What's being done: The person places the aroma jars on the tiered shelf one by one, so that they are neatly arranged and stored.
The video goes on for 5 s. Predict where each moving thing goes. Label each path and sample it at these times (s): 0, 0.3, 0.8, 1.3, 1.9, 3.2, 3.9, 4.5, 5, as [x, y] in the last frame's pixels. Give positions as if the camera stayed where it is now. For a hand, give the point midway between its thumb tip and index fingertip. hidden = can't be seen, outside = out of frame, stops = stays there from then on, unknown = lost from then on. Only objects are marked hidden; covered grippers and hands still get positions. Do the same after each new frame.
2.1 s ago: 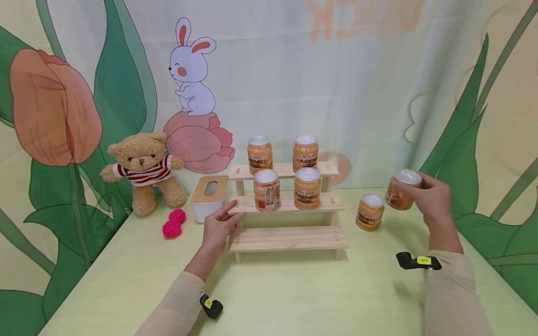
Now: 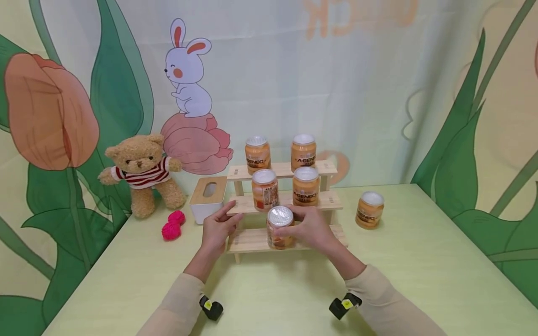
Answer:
orange aroma jar with white lid: [370, 210] [370, 210] [370, 210] [370, 210] [370, 210] [370, 210] [369, 209] [369, 209] [370, 194]
right hand: [277, 216] [276, 215] [274, 214] [285, 205] [317, 192] [364, 184] [359, 196] [358, 197] [360, 184]

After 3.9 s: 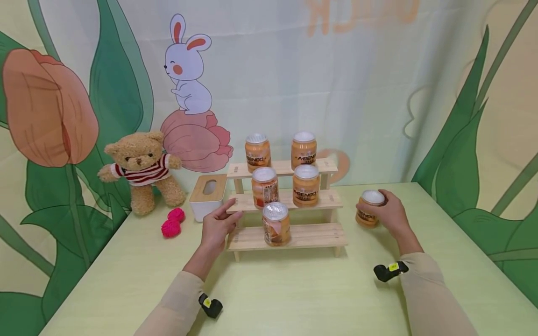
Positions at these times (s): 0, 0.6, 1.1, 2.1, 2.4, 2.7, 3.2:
orange aroma jar with white lid: [369, 208] [369, 208] [371, 193] [360, 193] [345, 195] [330, 202] [311, 217]
right hand: [360, 195] [358, 196] [360, 182] [348, 185] [336, 188] [322, 194] [304, 207]

